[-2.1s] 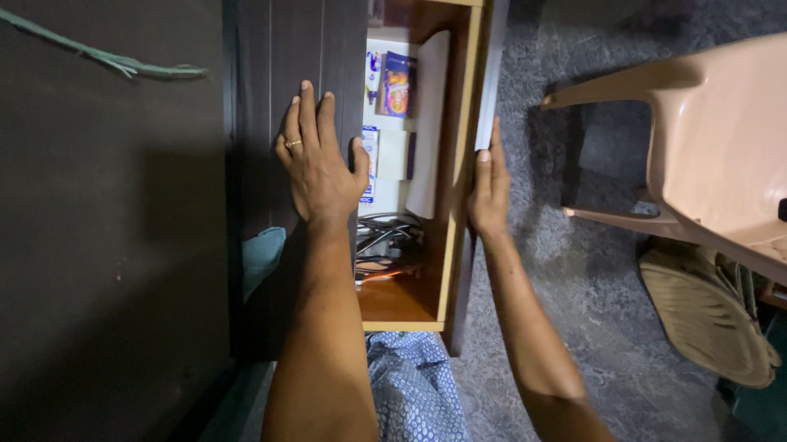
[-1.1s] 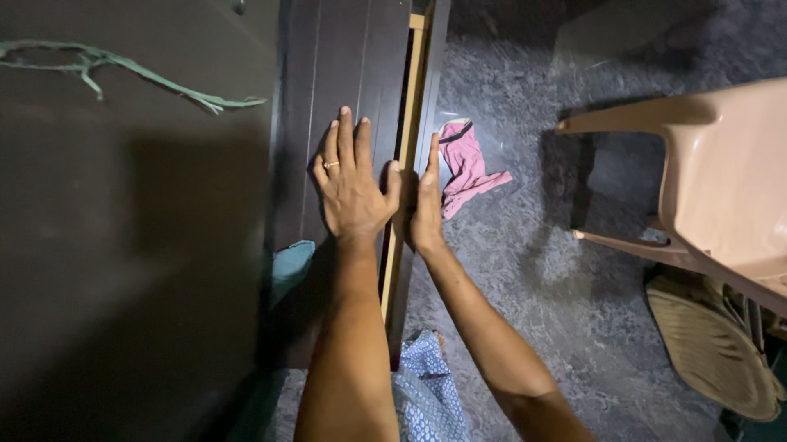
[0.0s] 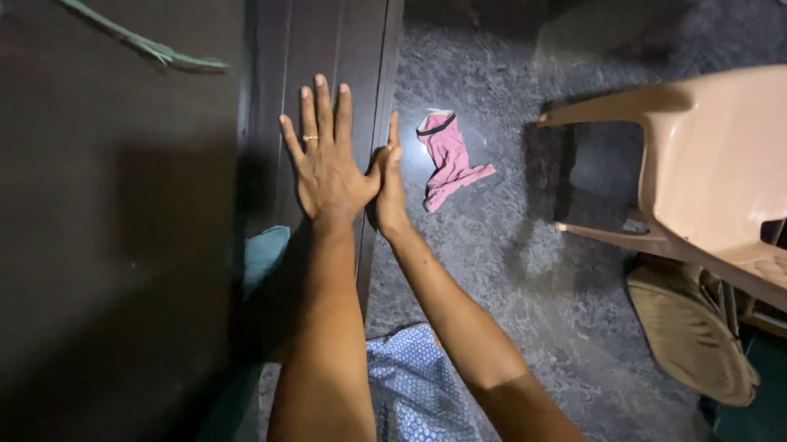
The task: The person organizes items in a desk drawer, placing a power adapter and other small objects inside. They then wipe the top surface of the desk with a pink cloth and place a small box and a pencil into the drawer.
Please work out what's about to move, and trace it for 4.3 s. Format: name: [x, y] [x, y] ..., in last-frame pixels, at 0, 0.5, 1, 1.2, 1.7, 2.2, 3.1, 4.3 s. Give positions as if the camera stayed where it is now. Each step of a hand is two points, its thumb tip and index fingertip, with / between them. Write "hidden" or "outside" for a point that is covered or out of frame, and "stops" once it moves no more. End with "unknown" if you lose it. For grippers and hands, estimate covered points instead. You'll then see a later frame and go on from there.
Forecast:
pink cloth: [450, 160] [450, 160] [450, 160] [450, 160] [450, 160] [430, 151] [303, 105] [337, 53]
left hand: [397, 146]/[338, 86] [372, 153]/[330, 93] [370, 178]/[378, 171] [371, 196]/[380, 169] [365, 193]/[368, 180] [366, 195]/[371, 182] [246, 55]/[246, 40] [218, 80]/[219, 59]
right hand: [399, 148]/[398, 118] [387, 149]/[380, 114] [405, 157]/[390, 146] [418, 146]/[415, 140] [409, 183]/[419, 166] [421, 168]/[431, 160] [287, 158]/[265, 109] [264, 94]/[257, 50]

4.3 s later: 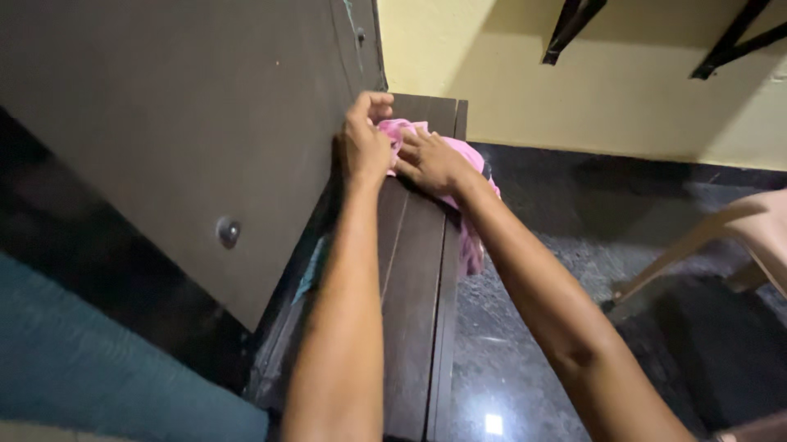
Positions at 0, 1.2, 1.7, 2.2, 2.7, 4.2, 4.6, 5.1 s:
pink cloth: [443, 157] [432, 246] [443, 119] [444, 112] [436, 230] [468, 177] [489, 235] [501, 286]
left hand: [375, 125]/[384, 103] [412, 175]/[412, 155] [416, 161]/[408, 137] [413, 159]/[410, 139] [415, 164]/[424, 141] [446, 184]/[429, 144] [446, 180]/[438, 152] [458, 182]/[459, 156]
right hand: [393, 165]/[390, 144] [448, 247]/[417, 229] [452, 123]/[438, 104] [453, 119]/[444, 97] [457, 252]/[438, 214] [488, 177]/[489, 144] [482, 232]/[490, 195] [487, 280]/[485, 245]

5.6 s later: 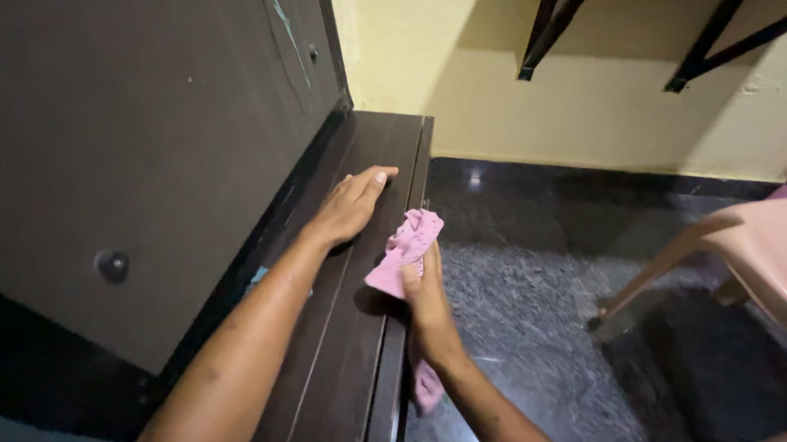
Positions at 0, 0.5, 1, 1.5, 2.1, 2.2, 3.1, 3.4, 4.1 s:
pink cloth: [408, 255] [421, 159] [433, 140] [435, 200] [433, 170] [434, 176] [453, 303] [431, 294] [437, 417]
left hand: [378, 174]/[391, 170] [415, 223]/[394, 164] [414, 218]/[396, 167] [419, 219]/[401, 167] [414, 221]/[395, 170] [414, 221]/[396, 169] [422, 263]/[410, 212] [398, 332]/[392, 274] [394, 342]/[392, 283]
right hand: [407, 274]/[417, 235] [414, 160]/[424, 140] [435, 145]/[416, 143] [431, 213]/[417, 202] [430, 169]/[413, 174] [430, 179]/[412, 184] [477, 307]/[452, 283] [435, 321]/[415, 295] outside

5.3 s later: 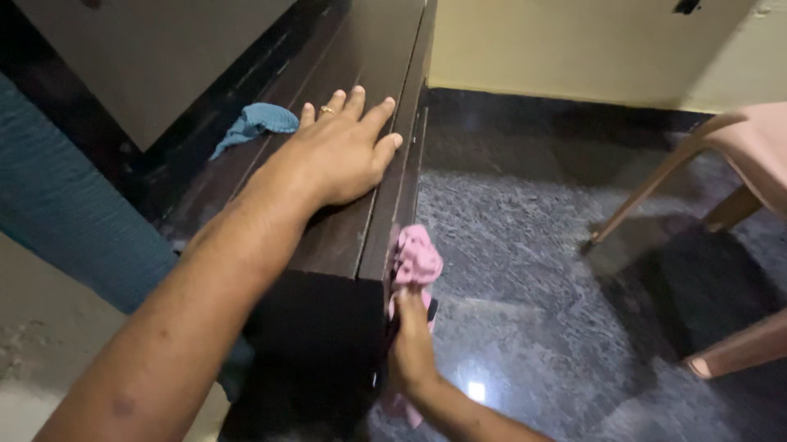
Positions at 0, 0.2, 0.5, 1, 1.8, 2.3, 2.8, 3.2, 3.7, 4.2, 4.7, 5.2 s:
pink cloth: [416, 264] [424, 200] [430, 139] [424, 184] [437, 121] [359, 85] [371, 34] [377, 35] [379, 74] outside hidden hidden
left hand: [393, 138]/[385, 95] [393, 137]/[383, 93] [390, 142]/[378, 97] [389, 142]/[381, 99] [379, 145]/[370, 109] [343, 98]/[319, 57] [362, 86]/[327, 27] [373, 55]/[334, 9] [352, 67]/[334, 21] outside unknown
right hand: [403, 295]/[388, 284] [417, 215]/[398, 208] [425, 140]/[403, 138] [415, 190]/[393, 187] [439, 114]/[424, 102] [351, 94]/[346, 71] [365, 37]/[374, 17] [366, 38]/[377, 13] [368, 68]/[372, 39] outside unknown

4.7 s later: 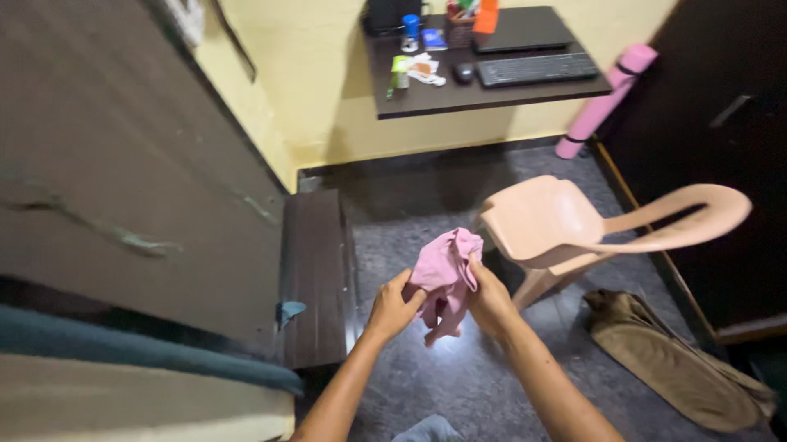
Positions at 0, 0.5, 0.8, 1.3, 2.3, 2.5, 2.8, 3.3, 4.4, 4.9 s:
pink cloth: [445, 276] [578, 256] [606, 233] [576, 178] [515, 63] [510, 54] [506, 45] stops
small green box: [400, 71] [400, 71] [400, 71] [400, 71] [400, 71] [400, 71] [412, 78] [414, 83] [362, 146] [336, 229]
left hand: [424, 290]/[417, 279] [600, 239]/[591, 227] [629, 218]/[620, 207] [588, 131]/[587, 126] [475, 48]/[468, 38] [455, 44]/[447, 35] [428, 51]/[417, 38] [428, 57]/[412, 47] [363, 114]/[348, 115] [338, 212]/[320, 207]
right hand: [475, 256]/[450, 254] [602, 254]/[594, 263] [630, 246]/[647, 206] [590, 148]/[586, 136] [518, 22]/[515, 28] [503, 20]/[497, 13] [469, 23]/[463, 14] [455, 43]/[447, 39] [390, 136]/[382, 126] [380, 212]/[373, 209]

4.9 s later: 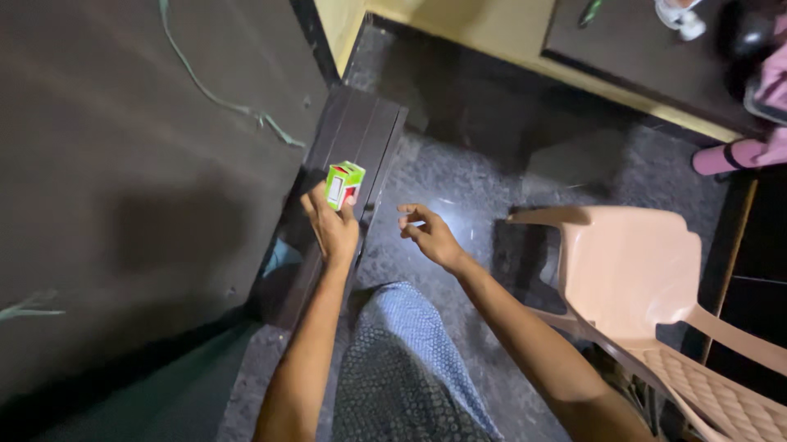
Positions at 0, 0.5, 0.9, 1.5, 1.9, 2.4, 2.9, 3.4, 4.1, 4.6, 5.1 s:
dark wooden drawer: [371, 209] [371, 209] [376, 219] [392, 226] [403, 236] stops
small green box: [343, 185] [339, 202] [348, 203] [349, 200] [347, 202] [348, 201] [359, 210] [394, 218] hidden hidden hidden
left hand: [347, 201]/[327, 182] [342, 213]/[321, 203] [352, 219]/[324, 197] [353, 216]/[327, 195] [352, 216]/[329, 194] [352, 217]/[318, 196] [350, 221]/[341, 200] [344, 219]/[339, 192] stops
right hand: [403, 227]/[399, 210] [383, 224]/[385, 213] [382, 217]/[367, 220] [409, 232]/[397, 237] [436, 246]/[422, 251] [451, 247]/[441, 249] [361, 231]/[376, 197] [389, 229]/[404, 210] [370, 263]/[372, 263] [365, 264]/[368, 268] [370, 259]/[375, 263]

